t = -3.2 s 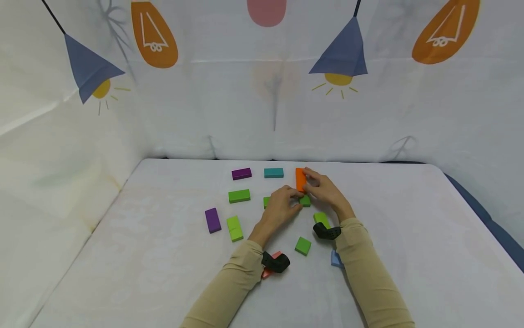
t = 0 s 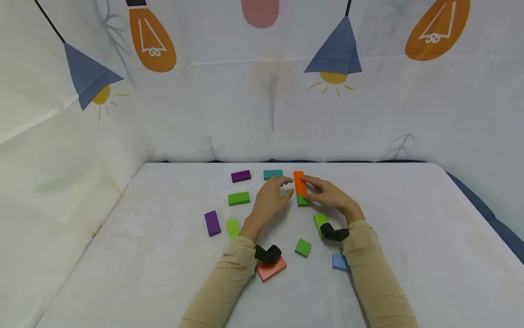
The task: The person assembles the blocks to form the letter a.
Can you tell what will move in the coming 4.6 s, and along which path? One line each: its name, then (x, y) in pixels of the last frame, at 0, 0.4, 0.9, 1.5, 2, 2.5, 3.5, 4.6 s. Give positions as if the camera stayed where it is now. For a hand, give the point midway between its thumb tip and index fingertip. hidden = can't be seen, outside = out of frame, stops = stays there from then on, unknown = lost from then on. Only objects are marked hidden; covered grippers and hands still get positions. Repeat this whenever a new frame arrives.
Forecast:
left hand: (295, 188) (286, 180) (283, 174) (280, 173) (279, 173) (277, 174) (279, 173) (284, 175)

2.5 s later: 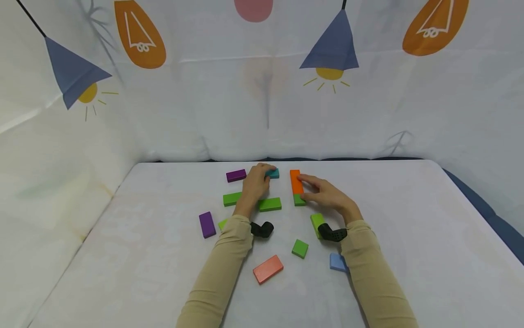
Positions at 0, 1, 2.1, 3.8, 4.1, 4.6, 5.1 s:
teal rectangular block: (272, 173) (274, 173) (278, 174) (283, 174) stops
left hand: (273, 173) (275, 172) (280, 175) (283, 175) stops

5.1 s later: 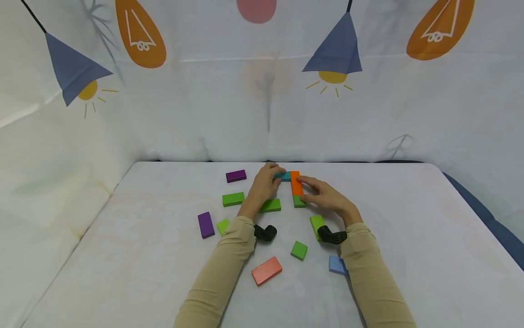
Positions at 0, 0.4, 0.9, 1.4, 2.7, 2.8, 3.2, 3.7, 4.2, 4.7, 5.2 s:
left hand: (284, 175) (280, 170) (251, 165) (238, 169) (236, 174) (236, 173) (237, 174) (238, 175) (239, 176) (242, 176) (246, 176)

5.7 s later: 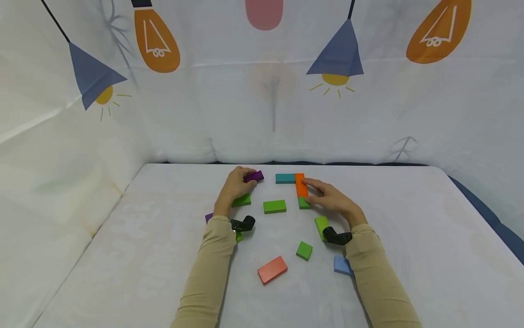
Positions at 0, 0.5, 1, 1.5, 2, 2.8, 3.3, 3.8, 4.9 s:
purple rectangular block: (255, 177) (259, 177) (262, 178) (264, 179) stops
left hand: (256, 177) (260, 177) (262, 178) (265, 179) (266, 180) stops

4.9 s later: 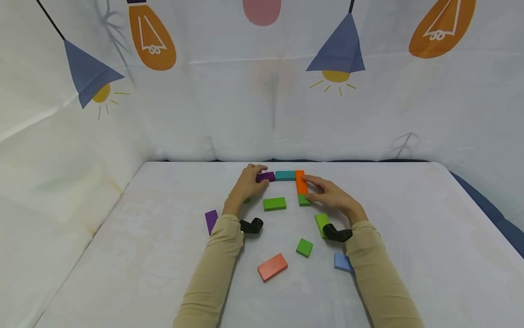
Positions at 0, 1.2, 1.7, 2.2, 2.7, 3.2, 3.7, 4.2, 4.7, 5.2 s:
left hand: (268, 175) (281, 203) stops

